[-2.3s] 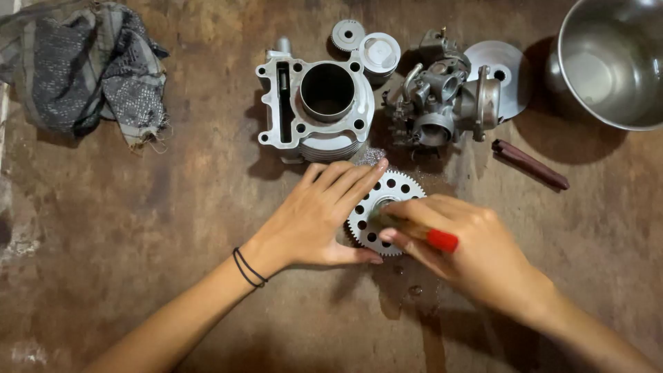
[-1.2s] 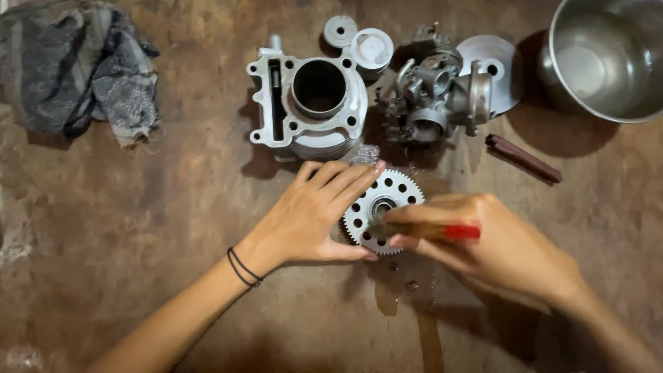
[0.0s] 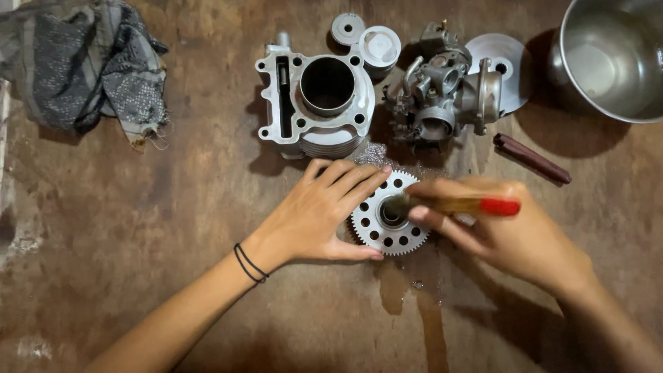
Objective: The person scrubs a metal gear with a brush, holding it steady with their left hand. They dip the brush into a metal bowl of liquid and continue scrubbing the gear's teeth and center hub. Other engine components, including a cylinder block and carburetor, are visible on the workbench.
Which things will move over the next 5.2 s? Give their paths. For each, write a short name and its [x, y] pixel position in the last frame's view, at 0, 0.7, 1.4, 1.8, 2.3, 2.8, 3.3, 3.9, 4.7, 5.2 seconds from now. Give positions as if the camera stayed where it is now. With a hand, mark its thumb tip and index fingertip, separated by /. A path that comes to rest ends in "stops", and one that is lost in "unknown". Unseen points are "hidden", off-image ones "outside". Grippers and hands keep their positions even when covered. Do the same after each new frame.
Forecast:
wooden brush with red tip: [456, 205] [478, 190] [475, 196] [468, 202] [463, 217] [483, 177] [464, 225] [486, 177] [471, 202] [450, 222]
left hand: [380, 259]/[385, 167] [380, 261]/[384, 166] [378, 261]/[387, 167] [378, 263]/[385, 167] [377, 263]/[385, 168] [377, 264]/[387, 164] [378, 267]/[387, 162] [378, 263]/[387, 161] [369, 255]/[392, 169] [349, 210]/[376, 155]
right hand: [414, 215]/[406, 193] [440, 208]/[425, 186] [435, 215]/[423, 192] [431, 226]/[423, 201] [440, 254]/[422, 232] [434, 201]/[430, 175] [440, 255]/[419, 234] [438, 199]/[433, 179] [432, 230]/[423, 205] [425, 249]/[406, 228]

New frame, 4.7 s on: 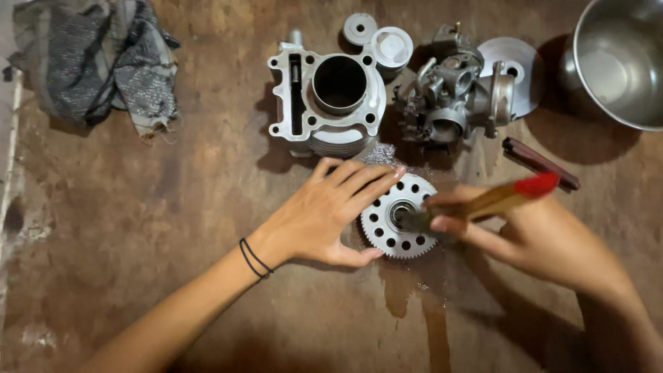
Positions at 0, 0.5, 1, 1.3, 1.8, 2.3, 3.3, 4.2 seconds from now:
wooden brush with red tip: [479, 204] [458, 223] [501, 192] [498, 183] [502, 210] [497, 218] [503, 191] [494, 222]
left hand: [375, 255]/[401, 168] [355, 209]/[385, 155] [389, 270]/[393, 235] [399, 274]/[400, 224] [412, 282]/[403, 221] [414, 281]/[406, 216] [412, 276]/[407, 217] [412, 275]/[409, 213]
right hand: [439, 231]/[430, 206] [432, 250]/[413, 229] [454, 208]/[449, 177] [450, 203]/[439, 169] [447, 210]/[447, 193] [452, 227]/[449, 211] [449, 198]/[450, 183] [450, 240]/[441, 221]

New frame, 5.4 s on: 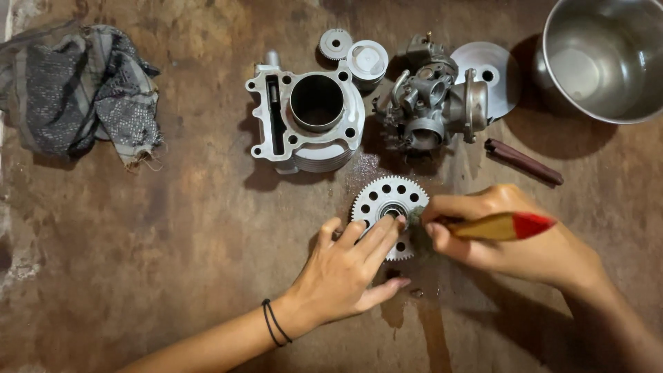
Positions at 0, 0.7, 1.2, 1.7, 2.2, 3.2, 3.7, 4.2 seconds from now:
wooden brush with red tip: [479, 228] [490, 229] [494, 208] [487, 234] [496, 207] [492, 215] [490, 233] [496, 214]
right hand: [423, 237]/[422, 224] [436, 235]/[440, 240] [440, 203]/[435, 203] [434, 244]/[427, 246] [445, 200]/[432, 203] [435, 206]/[432, 203] [433, 245]/[441, 249] [439, 201]/[427, 195]

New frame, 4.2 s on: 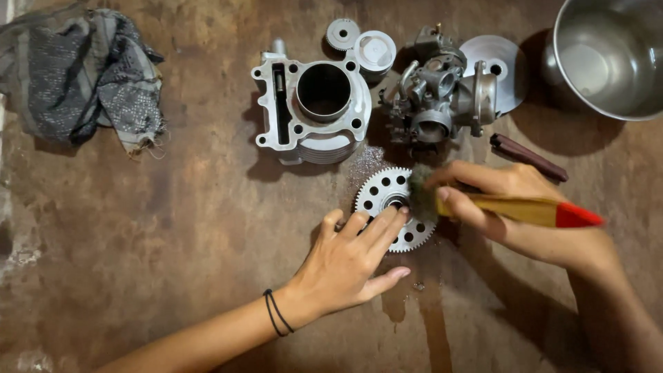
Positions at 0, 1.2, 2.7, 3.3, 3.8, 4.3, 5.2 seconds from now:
wooden brush with red tip: [501, 208] [481, 204] [474, 226] [487, 221] [486, 234] [487, 224] [474, 223]
right hand: [444, 194]/[432, 189] [439, 208]/[438, 181] [445, 245]/[424, 216] [447, 234]/[434, 208] [460, 257]/[436, 229] [457, 254]/[437, 225] [441, 240]/[428, 207]

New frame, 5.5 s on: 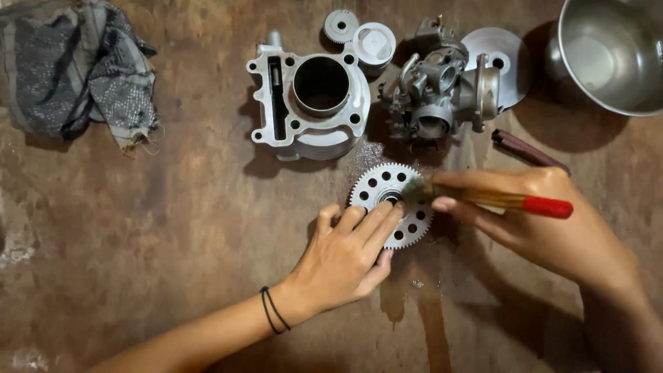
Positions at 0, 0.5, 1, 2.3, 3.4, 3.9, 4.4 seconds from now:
wooden brush with red tip: [487, 198] [474, 228] [480, 206] [465, 223] [442, 179] [403, 213] [418, 193]
right hand: [445, 212]/[435, 181] [446, 252]/[425, 228] [444, 234]/[428, 213] [440, 251]/[423, 224] [413, 193]/[424, 165] [381, 224]/[381, 191] [389, 218]/[392, 196]

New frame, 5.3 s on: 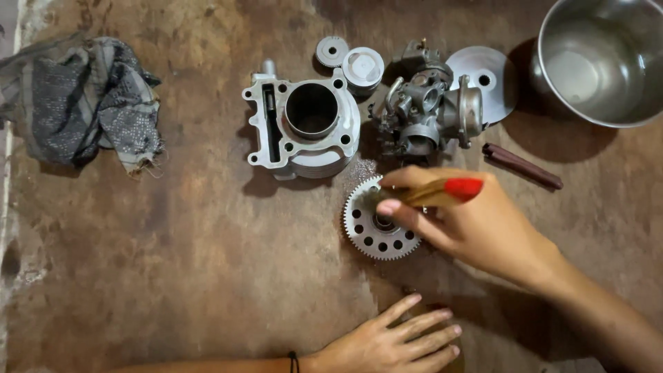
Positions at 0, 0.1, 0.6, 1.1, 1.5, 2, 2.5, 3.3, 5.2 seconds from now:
wooden brush with red tip: [427, 194] [419, 189] [401, 211] [405, 201] [395, 233] [401, 208] [404, 213] [436, 219] outside
right hand: [386, 214]/[388, 183] [386, 203]/[390, 186] [384, 226]/[382, 197] [384, 209]/[388, 181] [375, 244]/[372, 213] [377, 209]/[381, 181] [375, 227]/[377, 209] [418, 239]/[414, 212] [652, 78]/[655, 58]

